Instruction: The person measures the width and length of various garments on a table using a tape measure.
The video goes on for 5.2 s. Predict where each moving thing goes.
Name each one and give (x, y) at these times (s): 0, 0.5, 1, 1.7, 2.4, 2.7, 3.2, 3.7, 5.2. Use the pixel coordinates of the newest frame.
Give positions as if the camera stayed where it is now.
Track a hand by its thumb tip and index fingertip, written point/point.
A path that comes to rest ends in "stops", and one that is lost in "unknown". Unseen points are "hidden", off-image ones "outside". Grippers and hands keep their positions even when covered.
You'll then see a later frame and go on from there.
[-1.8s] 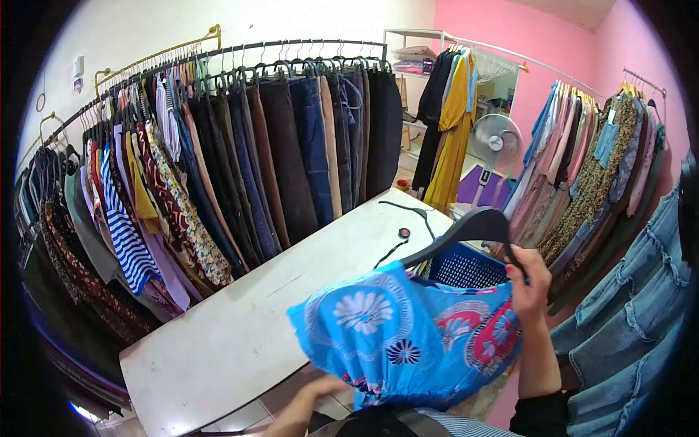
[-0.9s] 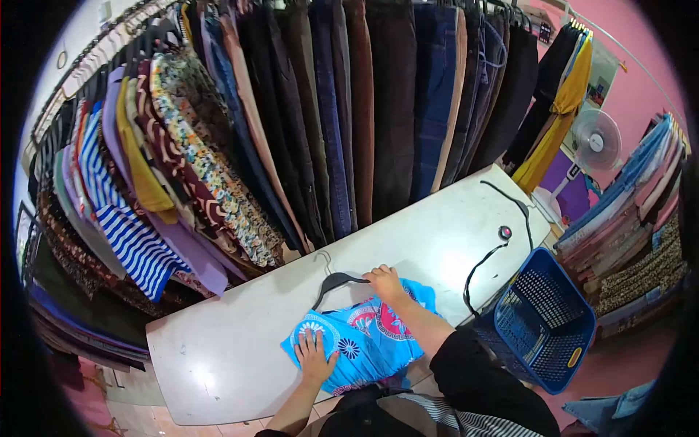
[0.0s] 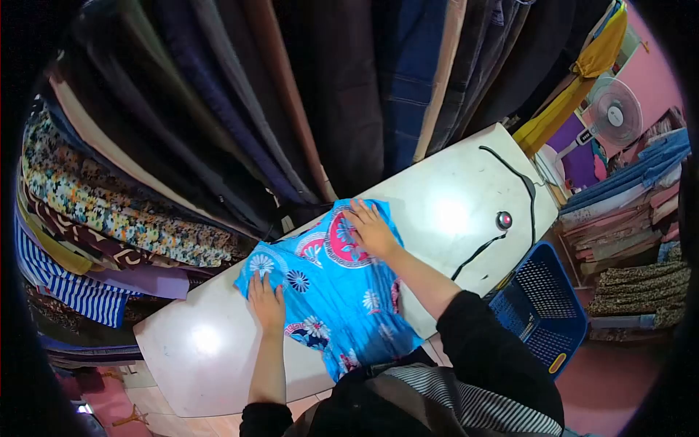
blue floral dress: (333, 293) (328, 286) (328, 286) (328, 286) (328, 286) (328, 286) (328, 286) (310, 333) (376, 286)
black plastic dress hanger: hidden hidden hidden hidden hidden hidden hidden (284, 257) (495, 189)
round retractable tape measure with black strap: (503, 221) (504, 216) (367, 303) (354, 309) (401, 269) (400, 272) (347, 256) (329, 277) (496, 224)
left hand: (280, 289)/(265, 273) (311, 328)/(287, 316) (348, 314)/(349, 310) (323, 319)/(323, 318) (271, 320)/(271, 324) (281, 322)/(282, 325) (358, 357)/(326, 332) (306, 400)/(287, 397) (231, 318)/(224, 315)
right hand: (353, 235)/(347, 215) (499, 222)/(511, 210) (366, 313)/(358, 293) (360, 316)/(348, 309) (409, 270)/(399, 268) (406, 277)/(396, 271) (351, 263)/(344, 250) (333, 283)/(325, 271) (495, 224)/(500, 219)

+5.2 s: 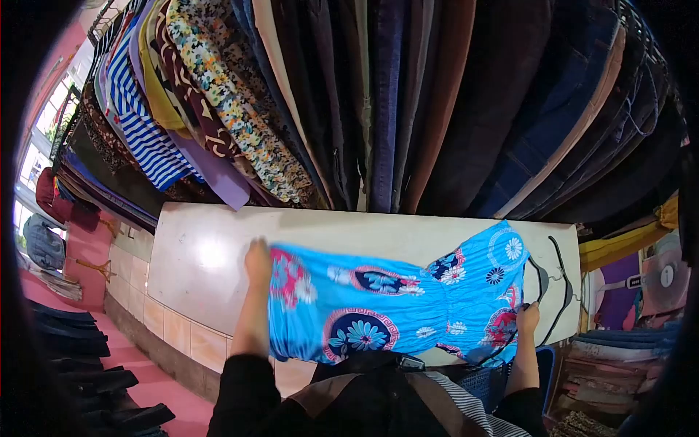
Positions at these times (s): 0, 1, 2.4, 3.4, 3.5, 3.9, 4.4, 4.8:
blue floral dress: (399, 300) (355, 282) stops
round retractable tape measure with black strap: (525, 309) (479, 291) (276, 282) (323, 282) (325, 282) (367, 285) (540, 298) (536, 295)
left hand: (267, 249)/(263, 242) (240, 238)/(225, 222) (219, 270)/(221, 266) (264, 283)/(260, 265) (282, 294)/(279, 273) (289, 297)/(282, 276) stops
right hand: (525, 308)/(531, 306) (478, 291)/(486, 288) (279, 291)/(267, 279) (332, 288)/(325, 283) (332, 288)/(326, 280) (370, 289)/(366, 281) (536, 301)/(536, 294) (533, 301)/(533, 293)

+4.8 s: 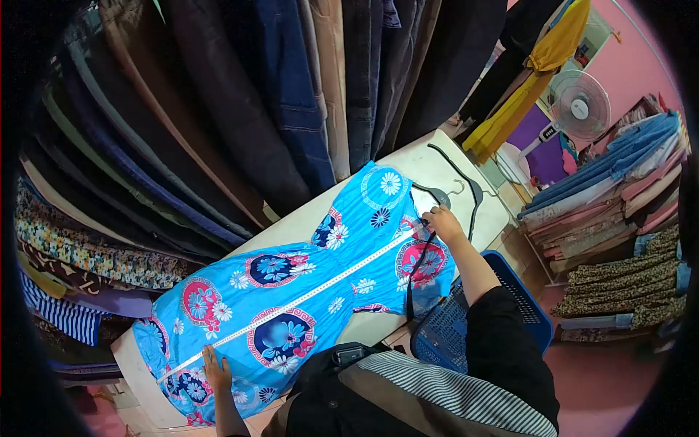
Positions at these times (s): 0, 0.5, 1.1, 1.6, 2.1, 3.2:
blue floral dress: (286, 300) (286, 300) (286, 300) (278, 293) (257, 317) (145, 266)
black plastic dress hanger: (439, 197) (439, 197) (439, 197) (426, 213) (366, 252) (94, 167)
round retractable tape measure with black strap: (425, 223) (426, 222) (407, 231) (509, 187) (422, 215) (422, 215)
left hand: (223, 361)/(208, 346) (223, 362)/(206, 346) (232, 351)/(211, 335) (237, 336)/(234, 336) (223, 382)/(193, 387) (89, 347)/(86, 340)
right hand: (431, 227)/(426, 220) (428, 225)/(424, 219) (411, 239)/(409, 228) (502, 187)/(510, 187) (390, 254)/(402, 254) unknown

